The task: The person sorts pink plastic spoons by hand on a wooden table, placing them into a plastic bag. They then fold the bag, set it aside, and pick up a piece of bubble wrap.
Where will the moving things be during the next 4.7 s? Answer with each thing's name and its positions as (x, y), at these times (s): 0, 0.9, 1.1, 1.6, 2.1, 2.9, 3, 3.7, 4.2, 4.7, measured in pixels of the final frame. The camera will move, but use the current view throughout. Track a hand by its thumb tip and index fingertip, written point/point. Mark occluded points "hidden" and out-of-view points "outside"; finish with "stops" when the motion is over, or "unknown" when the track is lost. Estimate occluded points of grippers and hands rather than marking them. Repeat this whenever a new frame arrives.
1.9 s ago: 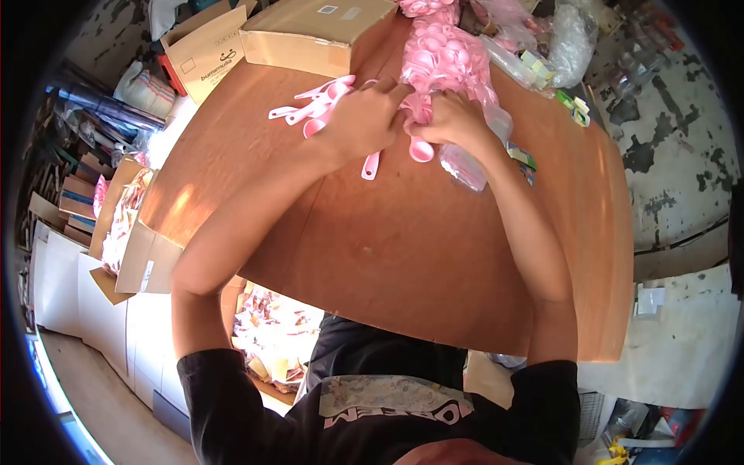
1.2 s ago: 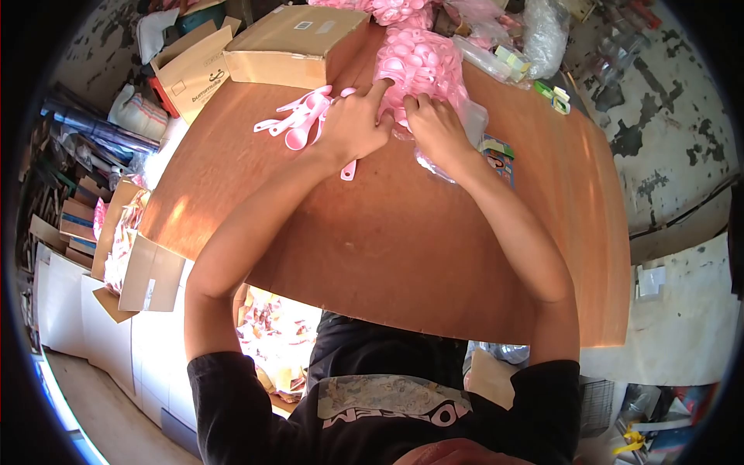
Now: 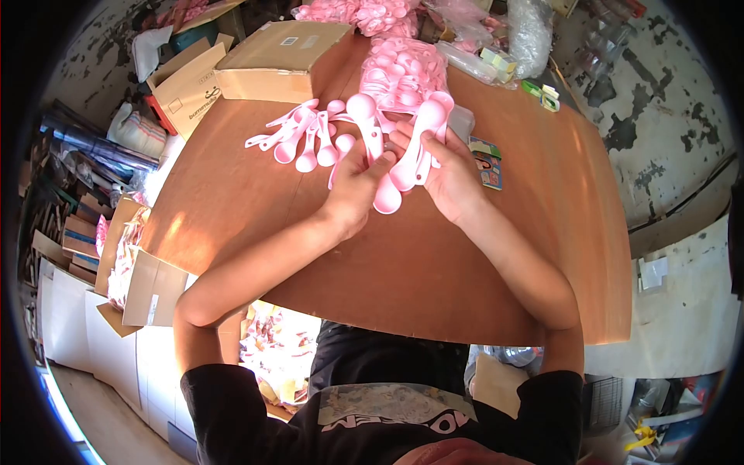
clear plastic bag of pink spoons: (403, 74) (390, 80) (394, 75) (402, 74) (411, 71) (394, 72) (393, 72) (378, 79) (378, 79) (395, 75)
bunch of pink plastic spoons: (398, 145) (323, 125) (309, 121) (309, 121) (309, 121) (309, 121) (309, 121) hidden hidden hidden
bunch of pink plastic spoons: hidden hidden hidden (417, 134) (428, 116) (312, 169) (308, 169) (262, 112) (292, 111) (291, 115)
left hand: (392, 152)/(398, 142) (313, 121)/(309, 106) (388, 144)/(396, 126) (396, 137)/(399, 126) (412, 90)/(412, 87) (318, 155)/(327, 139) (314, 155)/(323, 140) (281, 114)/(272, 103) (308, 107)/(287, 89) (292, 99)/(278, 87)
right hand: (427, 130)/(414, 118) (396, 121)/(395, 119) (425, 127)/(415, 125) (432, 138)/(423, 125) (435, 117)/(423, 111) (385, 105)/(398, 89) (393, 109)/(400, 92) (371, 167)/(365, 138) (385, 121)/(386, 120) (390, 121)/(392, 107)

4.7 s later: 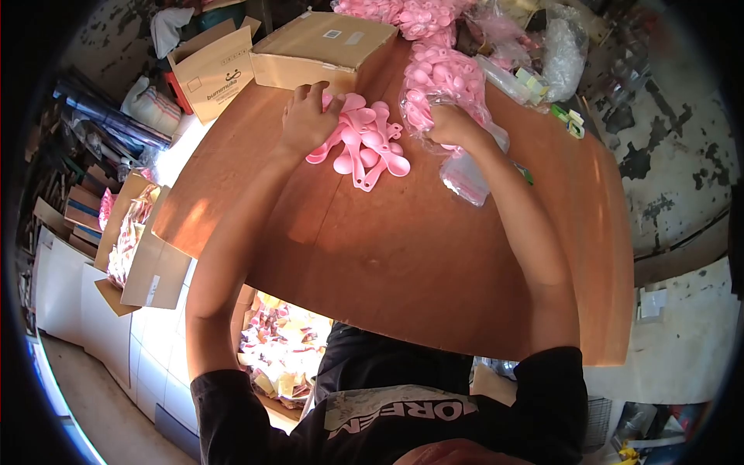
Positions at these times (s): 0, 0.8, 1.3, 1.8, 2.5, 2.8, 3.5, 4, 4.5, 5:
bunch of pink plastic spoons: hidden (475, 165) (446, 172) (350, 120) (341, 90) (354, 98) (331, 106) (331, 106) (331, 106) hidden
bunch of pink plastic spoons: hidden hidden hidden hidden hidden hidden (426, 134) (431, 144) (349, 171) (315, 122)
left hand: (340, 97)/(323, 81) (448, 190)/(441, 183) (429, 158)/(439, 151) (362, 113)/(359, 105) (349, 104)/(334, 90) (362, 117)/(346, 81) (383, 133)/(389, 128) (412, 157)/(400, 167) (341, 143)/(350, 151) (320, 115)/(327, 119)
right hand: (432, 133)/(434, 118) (473, 179)/(474, 166) (453, 181)/(447, 168) (369, 140)/(362, 139) (398, 99)/(401, 112) (443, 93)/(445, 108) (437, 147)/(438, 125) (451, 170)/(446, 157) (443, 139)/(448, 137) (455, 128)/(459, 125)

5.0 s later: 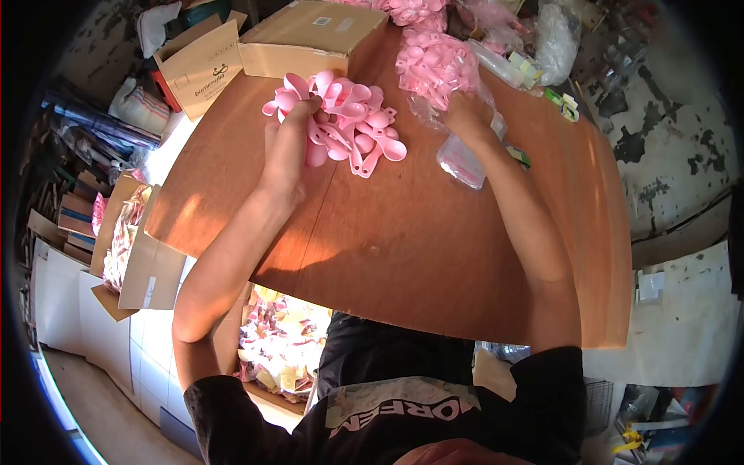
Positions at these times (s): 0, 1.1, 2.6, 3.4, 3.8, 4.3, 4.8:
bunch of pink plastic spoons: (309, 107) (330, 91) (336, 98) hidden hidden hidden hidden
bunch of pink plastic spoons: hidden hidden (494, 148) (340, 81) (341, 95) stops
left hand: (315, 99)/(322, 103) (355, 96)/(316, 59) (467, 139)/(485, 151) (336, 91)/(312, 76) (344, 105)/(313, 83) (343, 109)/(316, 81) (351, 126)/(338, 94)
right hand: (450, 111)/(454, 108) (438, 120)/(446, 107) (488, 149)/(480, 140) (361, 91)/(371, 80) (406, 111)/(410, 110) (429, 109)/(448, 105) (456, 104)/(457, 92)

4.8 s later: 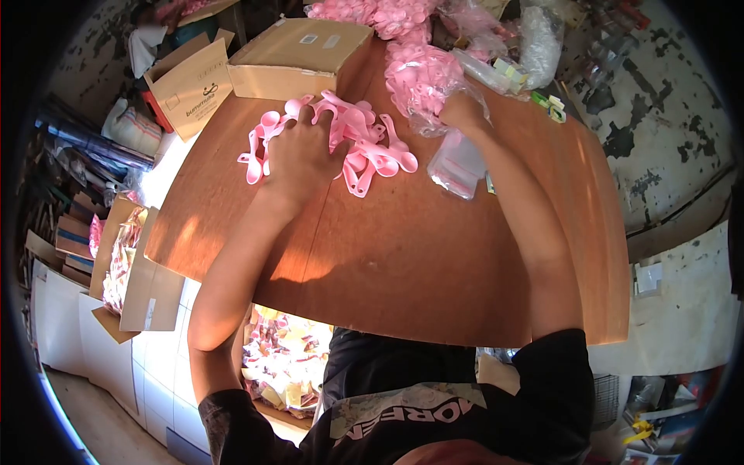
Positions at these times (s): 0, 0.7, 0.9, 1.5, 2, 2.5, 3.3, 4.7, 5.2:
clear plastic bag of pink spoons: (427, 81) (447, 93) (447, 93) (447, 93) (430, 83) (436, 91) (423, 83) stops
bunch of pink plastic spoons: hidden (454, 154) (454, 172) (413, 187) (399, 165) (311, 119) (314, 116) hidden hidden
bunch of pink plastic spoons: hidden hidden hidden hidden hidden hidden hidden (439, 127) (503, 178)
left hand: (342, 146)/(328, 115) (443, 162)/(434, 163) (455, 160)/(467, 172) (428, 172)/(431, 170) (423, 177)/(410, 152) (313, 141)/(301, 119) (351, 185)/(317, 118) (390, 175)/(372, 114) (462, 180)/(450, 166)
right hand: (444, 116)/(444, 103) (453, 158)/(442, 141) (449, 177)/(447, 147) (427, 198)/(414, 164) (427, 117)/(426, 116) (410, 175)/(413, 160) (401, 103)/(429, 79) (449, 147)/(452, 126) (494, 184)/(483, 176)

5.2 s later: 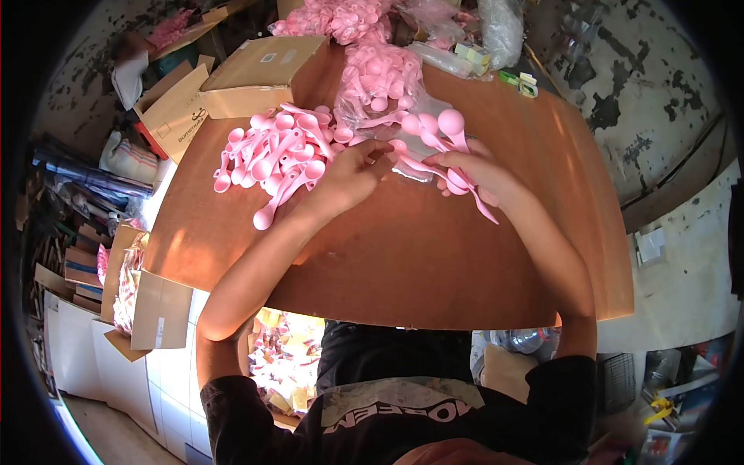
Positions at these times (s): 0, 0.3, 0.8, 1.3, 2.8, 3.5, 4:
bunch of pink plastic spoons: (444, 151) (438, 169) (424, 173) (422, 169) (266, 121) (306, 127) (306, 127)
pink plastic spoon: (374, 156) (374, 156) (374, 156) (374, 156) (374, 156) (374, 156) (390, 207)
left hand: (398, 159)/(392, 150) (417, 132)/(439, 161) (371, 131)/(390, 128) (364, 118)/(373, 124) (252, 132)/(244, 123) (296, 121)/(308, 113) (401, 119)/(394, 113)
right hand: (437, 159)/(430, 155) (430, 167)/(415, 166) (423, 165)/(412, 158) (421, 164)/(420, 155) (274, 113)/(292, 121) (357, 144)/(345, 124) (412, 197)/(405, 190)

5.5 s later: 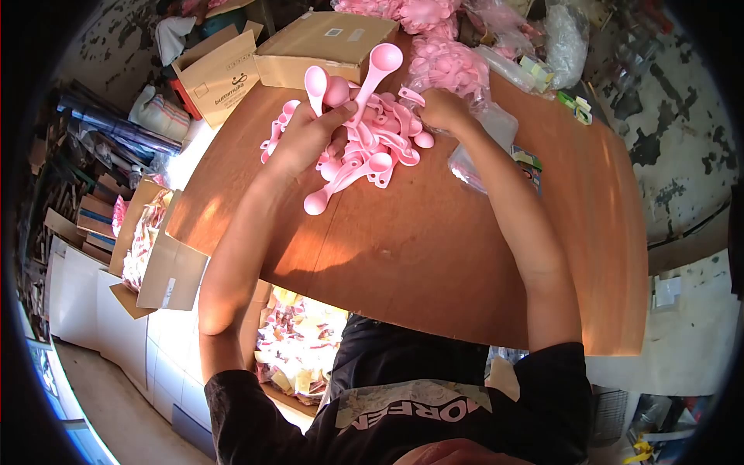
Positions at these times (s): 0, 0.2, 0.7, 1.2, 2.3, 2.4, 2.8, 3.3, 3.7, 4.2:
clear plastic bag of pink spoons: (449, 74) (449, 74) (449, 74) (442, 78) (425, 100) (425, 100) (444, 87) (446, 70) (449, 73) (449, 77)
bunch of pink plastic spoons: (346, 88) (342, 89) (320, 99) (333, 106) (321, 120) stops
pink plastic spoon: (414, 96) (424, 97) (390, 92) hidden hidden hidden hidden hidden hidden hidden
left hand: (354, 103)/(358, 113) (348, 105)/(355, 105) (335, 113)/(337, 111) (333, 116)/(317, 90) (442, 331)/(542, 305) (508, 457)/(557, 380) (555, 391)/(579, 373) (427, 308)/(438, 288) (420, 311)/(435, 290) (435, 298)/(445, 281)
right hand: (421, 112)/(423, 104) (431, 111)/(432, 105) (377, 117)/(379, 109) (435, 114)/(433, 113) (384, 156)/(372, 143) (395, 158)/(383, 145) (441, 122)/(445, 117) (412, 76)/(436, 50) (426, 82)/(443, 66) (441, 122)/(442, 115)

